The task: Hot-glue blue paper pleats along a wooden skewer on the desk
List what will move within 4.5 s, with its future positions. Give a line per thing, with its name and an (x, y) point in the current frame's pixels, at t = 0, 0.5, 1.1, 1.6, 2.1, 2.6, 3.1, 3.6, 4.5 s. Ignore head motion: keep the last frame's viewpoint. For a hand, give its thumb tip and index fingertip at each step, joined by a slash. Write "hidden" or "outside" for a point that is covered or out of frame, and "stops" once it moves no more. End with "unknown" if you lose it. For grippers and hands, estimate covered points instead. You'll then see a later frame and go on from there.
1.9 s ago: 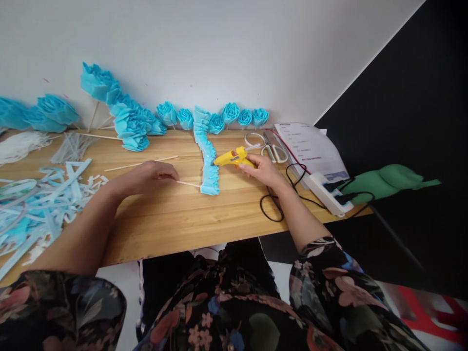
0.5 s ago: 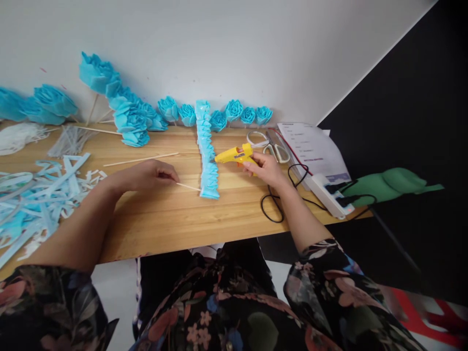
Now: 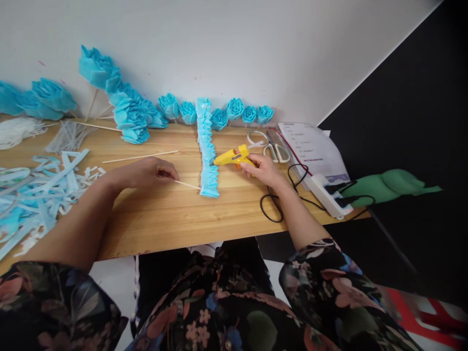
yellow hot glue gun: (234, 156) (240, 147) (235, 136) (235, 147) (232, 149) (236, 143) (232, 147) (236, 141) (229, 145)
right hand: (238, 165)/(241, 169) (242, 156)/(243, 161) (240, 147)/(240, 147) (239, 154)/(239, 154) (237, 157)/(239, 160) (240, 151)/(240, 151) (237, 156)/(235, 158) (239, 151)/(238, 149) (235, 157)/(233, 156)

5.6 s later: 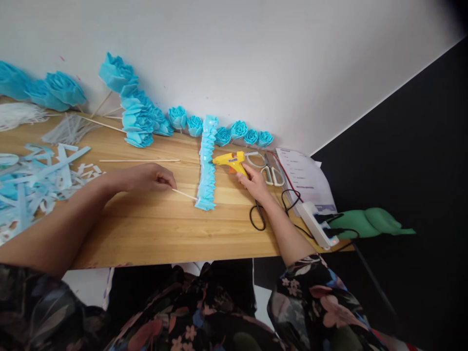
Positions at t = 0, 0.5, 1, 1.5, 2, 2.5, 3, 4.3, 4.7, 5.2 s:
left hand: (174, 191)/(171, 193) (174, 189)/(170, 193) (174, 190)/(171, 193) (173, 190)/(171, 193) (173, 190)/(172, 193) (175, 191)/(171, 193) (174, 190)/(170, 193) (173, 191)/(170, 192) (174, 191)/(169, 192) (177, 177)/(163, 187)

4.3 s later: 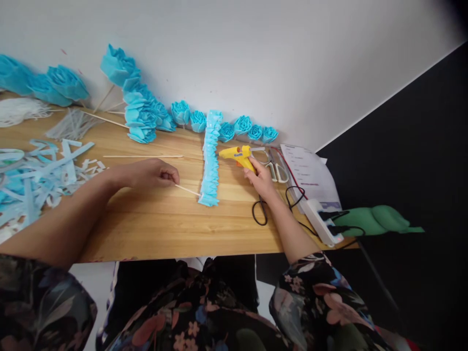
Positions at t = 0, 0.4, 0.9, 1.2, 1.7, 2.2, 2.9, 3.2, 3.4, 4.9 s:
left hand: (176, 187)/(173, 188) (177, 187)/(172, 188) (180, 173)/(167, 183) (180, 177)/(162, 182) (180, 180)/(169, 180) (179, 184)/(167, 181) (176, 174)/(171, 169) (168, 157)/(165, 162) (162, 156)/(164, 160) (162, 150)/(162, 155)

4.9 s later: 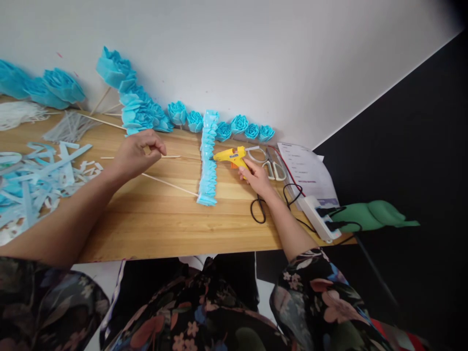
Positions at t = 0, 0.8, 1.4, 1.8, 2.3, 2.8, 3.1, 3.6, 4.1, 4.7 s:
yellow hot glue gun: (233, 155) (233, 155) (234, 155) (233, 155) (234, 155) (234, 155) (234, 155) (233, 154) (234, 155) (237, 164)
left hand: (160, 150)/(160, 155) (177, 153)/(169, 158) (178, 154)/(168, 157) (174, 151)/(162, 154) (174, 151)/(164, 153) (168, 150)/(160, 151) (170, 146)/(156, 148) (165, 143)/(157, 140) (169, 143)/(160, 147) (169, 148)/(161, 152)
right hand: (237, 166)/(234, 159) (237, 166)/(235, 160) (238, 167)/(235, 160) (237, 166)/(234, 161) (237, 166)/(235, 162) (237, 166)/(236, 162) (237, 167)/(236, 162) (237, 167)/(235, 163) (236, 166)/(236, 164) (248, 164)/(246, 175)

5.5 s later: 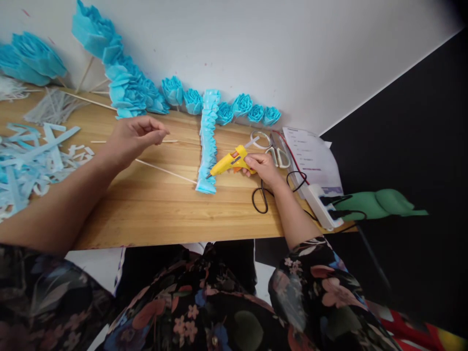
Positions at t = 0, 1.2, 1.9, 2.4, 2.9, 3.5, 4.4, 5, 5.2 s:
yellow hot glue gun: (232, 161) (232, 160) (232, 160) (231, 160) (231, 159) (241, 153) (232, 163) (231, 163) (236, 162)
wooden skewer: (166, 172) (166, 172) (166, 172) (166, 172) (166, 172) (179, 179) stops
left hand: (172, 135)/(162, 134) (170, 137)/(154, 132) (168, 138)/(164, 136) (152, 132)/(146, 131) (170, 157)/(171, 150) (171, 176)/(165, 179) stops
right hand: (239, 158)/(244, 170) (238, 159)/(242, 169) (240, 157)/(241, 168) (240, 157)/(240, 168) (239, 157)/(239, 167) (251, 149)/(249, 164) (241, 158)/(242, 169) (238, 161)/(242, 171) (247, 155)/(245, 169)

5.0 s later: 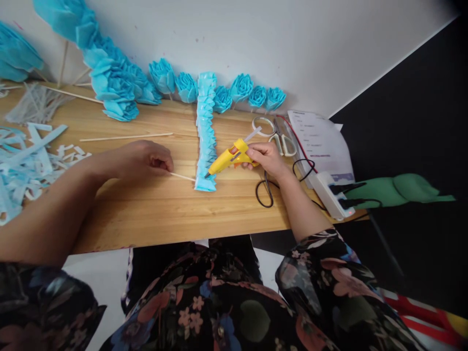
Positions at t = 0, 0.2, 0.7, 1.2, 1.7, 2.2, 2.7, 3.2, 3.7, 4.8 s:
yellow hot glue gun: (232, 155) (237, 153) (237, 159) (240, 162) (247, 140) (245, 141) (245, 142) (241, 143) (239, 150) (239, 150)
wooden skewer: (176, 175) (177, 175) (178, 174) (178, 175) (162, 171) stops
left hand: (170, 176)/(166, 176) (170, 176)/(167, 175) (170, 173)/(167, 175) (170, 171)/(168, 175) (159, 150)/(158, 157) (164, 135)/(161, 134) (157, 129)/(152, 133) (157, 133)/(150, 134) (155, 126)/(145, 129) (158, 127)/(156, 131)
right hand: (238, 152)/(244, 163) (248, 145)/(247, 160) (244, 152)/(245, 162) (250, 156)/(250, 163) (258, 124)/(253, 142) (261, 130)/(253, 144) (259, 134)/(255, 146) (255, 134)/(253, 147) (252, 140)/(249, 152) (251, 140)/(247, 152)

